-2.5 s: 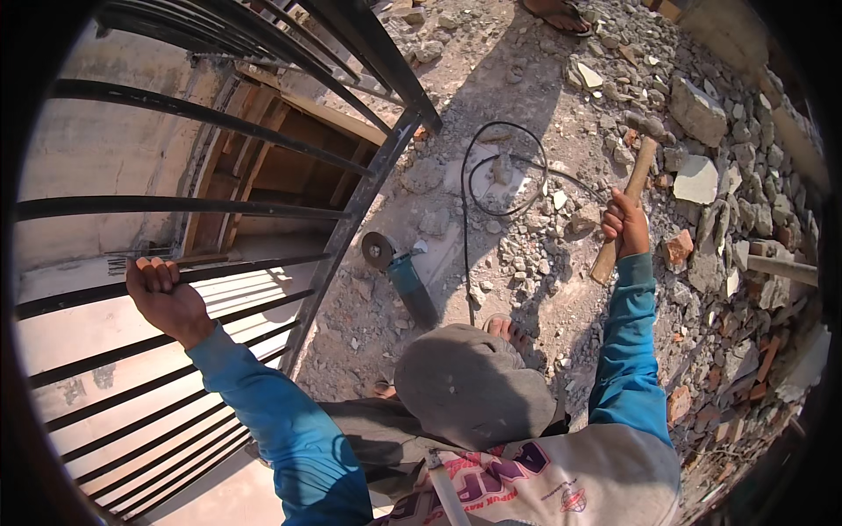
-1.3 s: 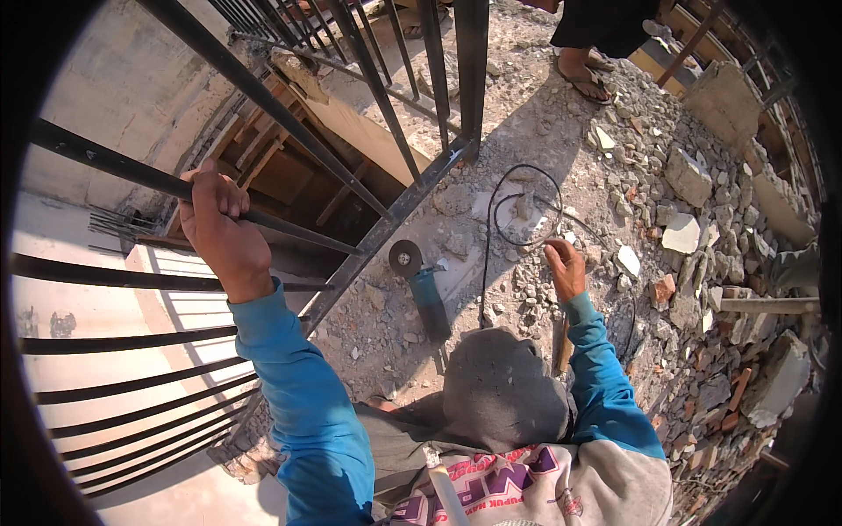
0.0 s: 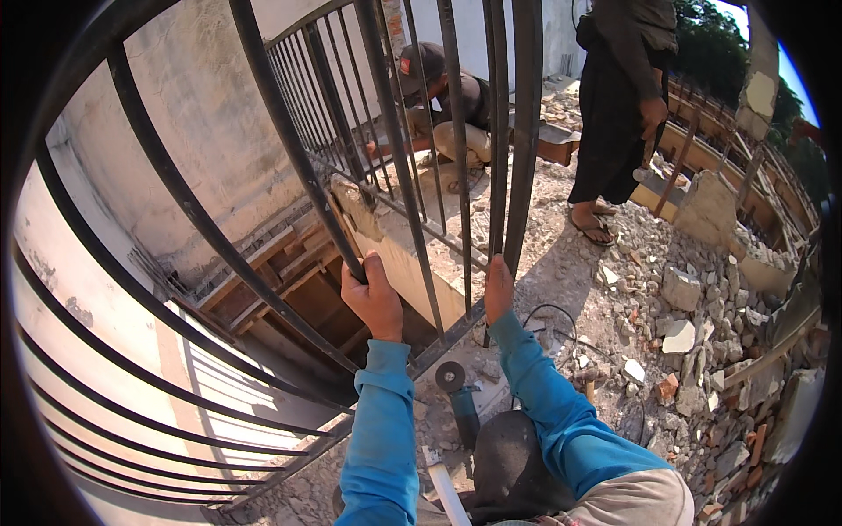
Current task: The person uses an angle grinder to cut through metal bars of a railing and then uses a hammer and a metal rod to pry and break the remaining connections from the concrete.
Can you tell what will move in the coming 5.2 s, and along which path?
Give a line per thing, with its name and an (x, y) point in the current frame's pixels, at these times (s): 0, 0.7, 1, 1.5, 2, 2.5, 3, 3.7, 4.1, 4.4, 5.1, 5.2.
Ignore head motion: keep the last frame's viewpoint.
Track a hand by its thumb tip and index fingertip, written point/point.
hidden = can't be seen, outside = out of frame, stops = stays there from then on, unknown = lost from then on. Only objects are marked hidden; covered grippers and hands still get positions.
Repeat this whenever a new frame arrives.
black metal railing: (289, 309) (293, 309) (296, 323) (291, 309) (285, 329) (272, 334) (263, 338) (284, 320) (292, 334) (294, 337) (309, 352) (307, 354)
left hand: (371, 249)/(375, 270) (380, 252)/(382, 268) (380, 260)/(382, 276) (377, 255)/(380, 271) (375, 259)/(376, 277) (378, 263)/(376, 279) (371, 270)/(371, 288) (379, 255)/(382, 273) (377, 259)/(374, 273) stops
right hand: (501, 257)/(491, 274) (502, 242)/(494, 255) (504, 252)/(501, 272) (499, 257)/(498, 275) (489, 243)/(487, 257) (489, 228)/(487, 240) (483, 260)/(484, 279) (471, 283)/(468, 296) (474, 282)/(476, 292) (500, 302)/(497, 308) (464, 406)/(482, 398) (456, 412)/(476, 401)

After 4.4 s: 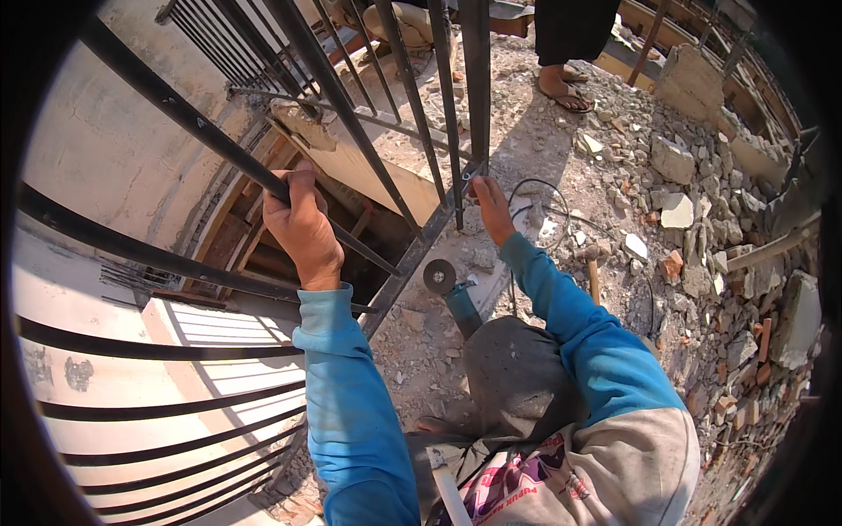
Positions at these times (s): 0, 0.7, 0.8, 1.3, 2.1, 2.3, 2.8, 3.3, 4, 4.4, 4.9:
teal angle grinder: (458, 301) (461, 301) (457, 301) (471, 307) (547, 224) (553, 218) (562, 220) (570, 223) (521, 210) (491, 196) (483, 173)
black metal railing: (257, 287) (282, 295) (280, 299) (276, 283) (395, 190) stops
left hand: (303, 166)/(302, 185) (302, 163)/(300, 181) (302, 166)/(300, 184) (320, 171)/(310, 184) (566, 262)/(533, 254) (576, 264)/(558, 254) (571, 261)/(573, 258) (583, 263)/(593, 266) (561, 253)/(548, 250) (533, 236)/(510, 235) (518, 210)/(501, 206)
right hand: (472, 183)/(470, 191) (458, 306)/(476, 293) (451, 315)/(470, 297) (475, 323)/(482, 297) (543, 235)/(542, 229) (565, 217)/(538, 228) (576, 219)/(542, 227) (586, 220)/(557, 231) (523, 234)/(517, 233) (489, 235)/(502, 205) (482, 210)/(488, 185)

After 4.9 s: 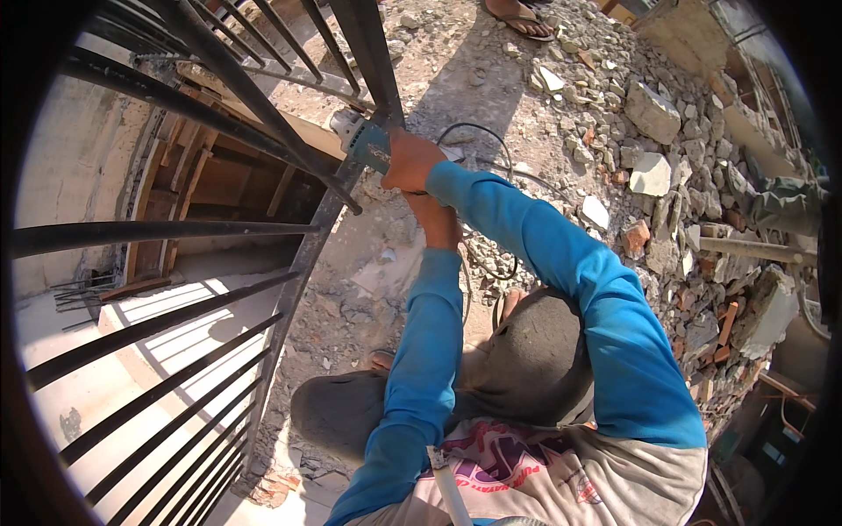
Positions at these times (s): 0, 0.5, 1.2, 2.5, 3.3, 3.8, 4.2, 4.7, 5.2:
left hand: (435, 176)/(414, 169) (440, 163)/(420, 157) (428, 165)/(423, 155) (433, 163)/(428, 152) (426, 164)/(424, 153) (420, 169)/(425, 156) (420, 170)/(420, 158) (437, 168)/(431, 156) (430, 167)/(427, 154)
right hand: (384, 184)/(394, 145) (391, 172)/(399, 136) stops

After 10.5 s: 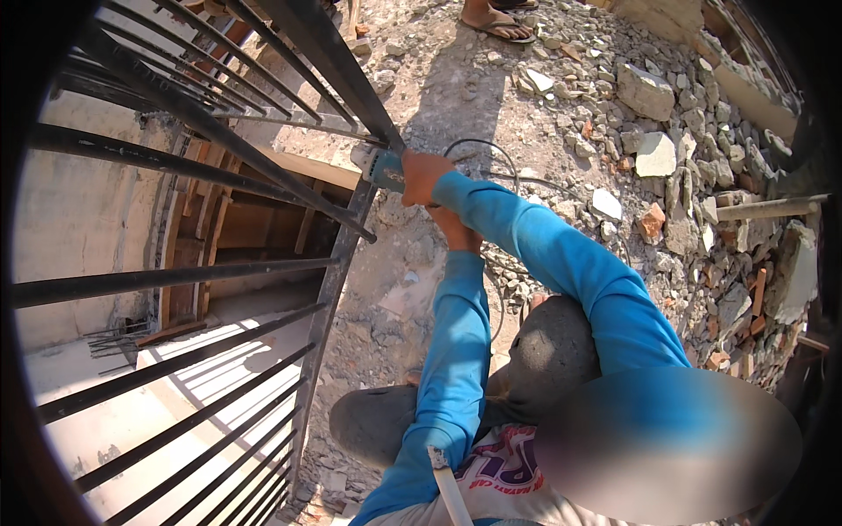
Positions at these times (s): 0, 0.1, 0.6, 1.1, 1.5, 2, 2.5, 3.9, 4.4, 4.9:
left hand: (448, 192)/(443, 180) (447, 190)/(442, 178) (441, 189)/(440, 178) (440, 188)/(441, 176) (455, 185)/(451, 176) (468, 195)/(448, 186) (467, 206)/(461, 199) (432, 187)/(435, 177) (429, 182)/(436, 172) (424, 184)/(433, 172)

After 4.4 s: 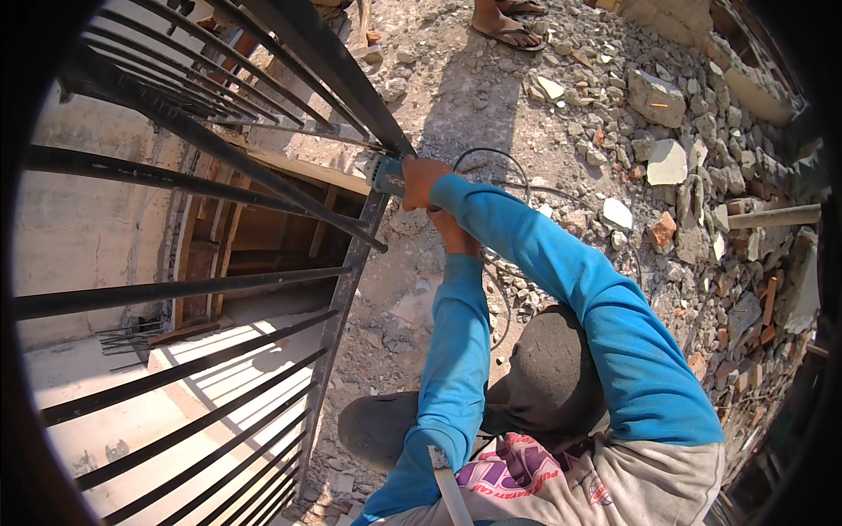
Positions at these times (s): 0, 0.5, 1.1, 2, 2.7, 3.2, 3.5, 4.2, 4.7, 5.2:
teal angle grinder: (389, 176) (386, 175) (388, 172) (391, 171) (397, 168) (395, 167) (389, 178) (402, 227) (392, 224) (393, 211)
left hand: (439, 193)/(447, 182) (434, 194)/(443, 182) (452, 182)/(443, 175) (443, 180)/(448, 171) (452, 175)/(460, 165) (447, 175)/(453, 164) (453, 191)/(449, 181) (463, 252)/(460, 242) (455, 256)/(454, 250) (443, 242)/(458, 233)
right hand: (409, 208)/(415, 169) (405, 207)/(411, 169) (410, 202)/(415, 173) (412, 199)/(421, 180) (420, 197)/(429, 180) (415, 196)/(424, 179) (414, 207)/(413, 167) (429, 251)/(428, 220) (422, 248)/(418, 217) (418, 239)/(418, 205)

